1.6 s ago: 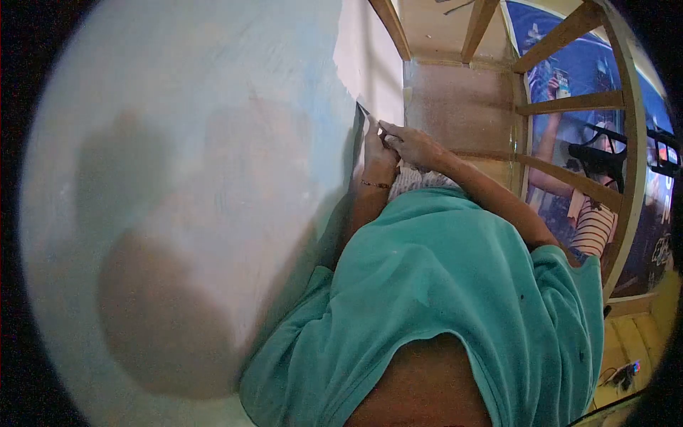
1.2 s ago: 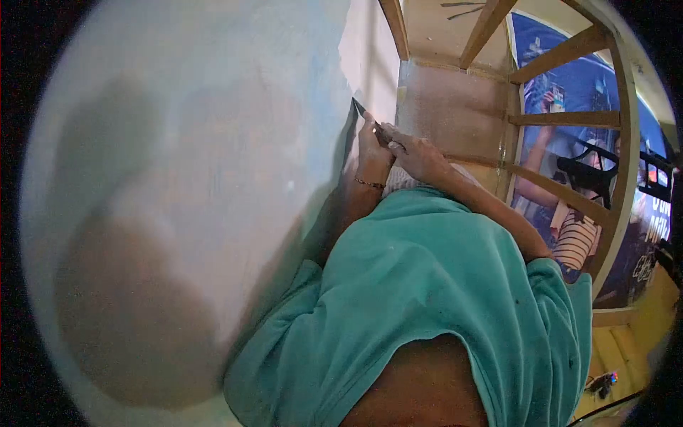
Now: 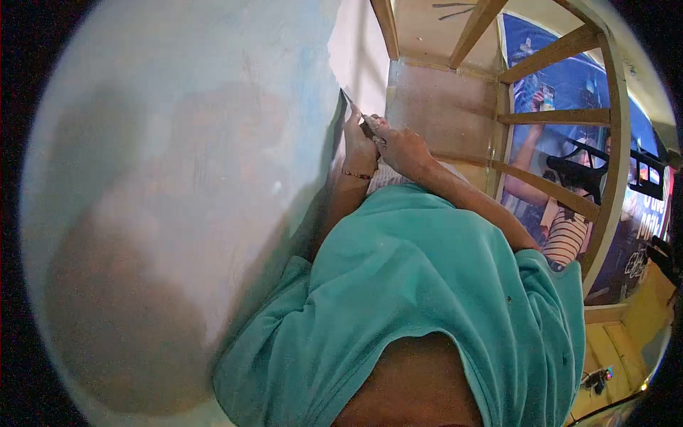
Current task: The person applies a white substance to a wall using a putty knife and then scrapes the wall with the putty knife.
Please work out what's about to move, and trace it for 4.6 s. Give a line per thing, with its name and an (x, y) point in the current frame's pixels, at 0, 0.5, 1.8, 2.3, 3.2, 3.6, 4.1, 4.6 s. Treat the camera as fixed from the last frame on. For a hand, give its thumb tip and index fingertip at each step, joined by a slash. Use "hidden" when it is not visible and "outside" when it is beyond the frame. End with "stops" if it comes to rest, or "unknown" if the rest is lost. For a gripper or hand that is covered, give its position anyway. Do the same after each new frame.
metal putty knife with dark handle: (357, 112) (358, 112) (356, 110) (358, 111) (356, 116) (357, 113) (359, 104) (359, 98)
right hand: (381, 140)/(375, 124) (381, 140)/(377, 128) (382, 141)/(373, 120) (382, 142)/(378, 125) (385, 150)/(383, 137) (383, 146)/(378, 129) (387, 138)/(385, 125) (384, 131)/(374, 110)

